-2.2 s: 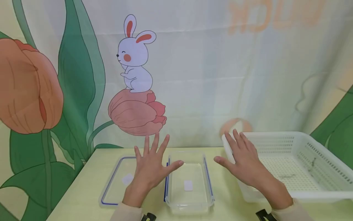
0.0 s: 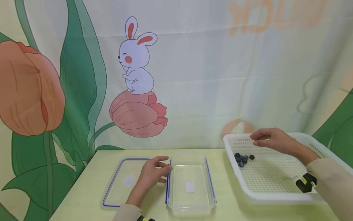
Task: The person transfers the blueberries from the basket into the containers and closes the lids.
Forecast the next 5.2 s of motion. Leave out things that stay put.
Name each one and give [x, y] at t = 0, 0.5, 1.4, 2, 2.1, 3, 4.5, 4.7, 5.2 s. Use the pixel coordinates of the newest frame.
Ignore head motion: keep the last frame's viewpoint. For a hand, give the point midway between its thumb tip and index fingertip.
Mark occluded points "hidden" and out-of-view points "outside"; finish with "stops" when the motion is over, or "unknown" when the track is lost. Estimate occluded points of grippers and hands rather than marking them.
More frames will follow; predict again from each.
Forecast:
blueberry: [252, 157] [252, 157] [252, 157] [253, 159] [253, 159] [245, 135] [205, 160] [200, 166] [187, 182]
right hand: [245, 138] [246, 144] [245, 153] [247, 155] [247, 156] [239, 134] [203, 157] [198, 162] [186, 177]

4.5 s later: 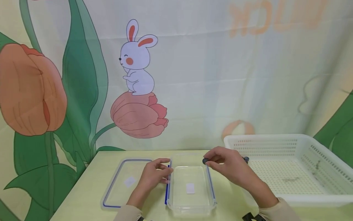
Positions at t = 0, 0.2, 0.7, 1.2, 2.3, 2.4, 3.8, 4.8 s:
blueberry: [205, 161] [200, 166] [187, 183] [178, 200] [189, 195] stops
right hand: [203, 158] [198, 163] [186, 178] [178, 194] [207, 158] [210, 155] [241, 134] [240, 147]

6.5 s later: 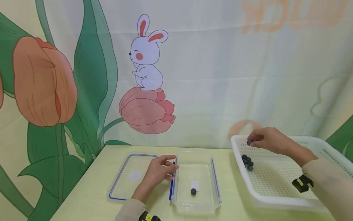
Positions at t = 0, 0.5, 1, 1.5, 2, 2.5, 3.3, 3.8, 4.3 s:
blueberry: [249, 142] [234, 138] [217, 148] [201, 163] [198, 166] [201, 192] stops
right hand: [243, 141] [230, 137] [215, 146] [200, 161] [197, 163] [197, 163] [217, 149] [236, 135] [243, 138]

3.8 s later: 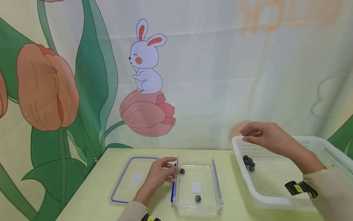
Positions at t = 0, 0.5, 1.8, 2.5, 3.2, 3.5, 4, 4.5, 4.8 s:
blueberry: [253, 164] [253, 164] [253, 164] [255, 164] [256, 145] [253, 140] [241, 143] [226, 156] [217, 163]
right hand: [237, 136] [244, 139] [247, 160] [250, 159] [250, 143] [246, 139] [237, 141] [222, 154] [214, 161]

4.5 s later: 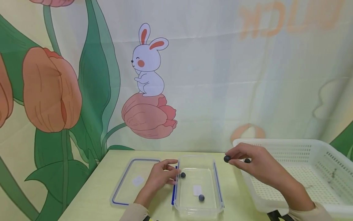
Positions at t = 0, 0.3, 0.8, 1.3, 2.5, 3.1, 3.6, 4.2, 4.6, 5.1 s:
blueberry: [227, 158] [218, 166] [207, 180] [201, 188] [206, 208] stops
right hand: [223, 157] [215, 163] [204, 176] [199, 184] [222, 160] [243, 143] [247, 152] [248, 166] [248, 168] [248, 162]

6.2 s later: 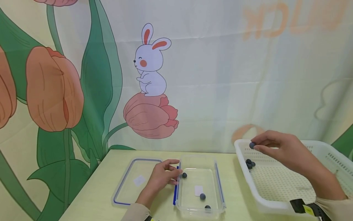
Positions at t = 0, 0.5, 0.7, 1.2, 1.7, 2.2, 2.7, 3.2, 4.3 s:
blueberry: [253, 145] [243, 154] [237, 158] [222, 171] [208, 186] [202, 196] [206, 202] stops
right hand: [248, 143] [238, 152] [233, 156] [218, 168] [205, 182] [199, 190] [200, 188] [212, 173] [241, 141]

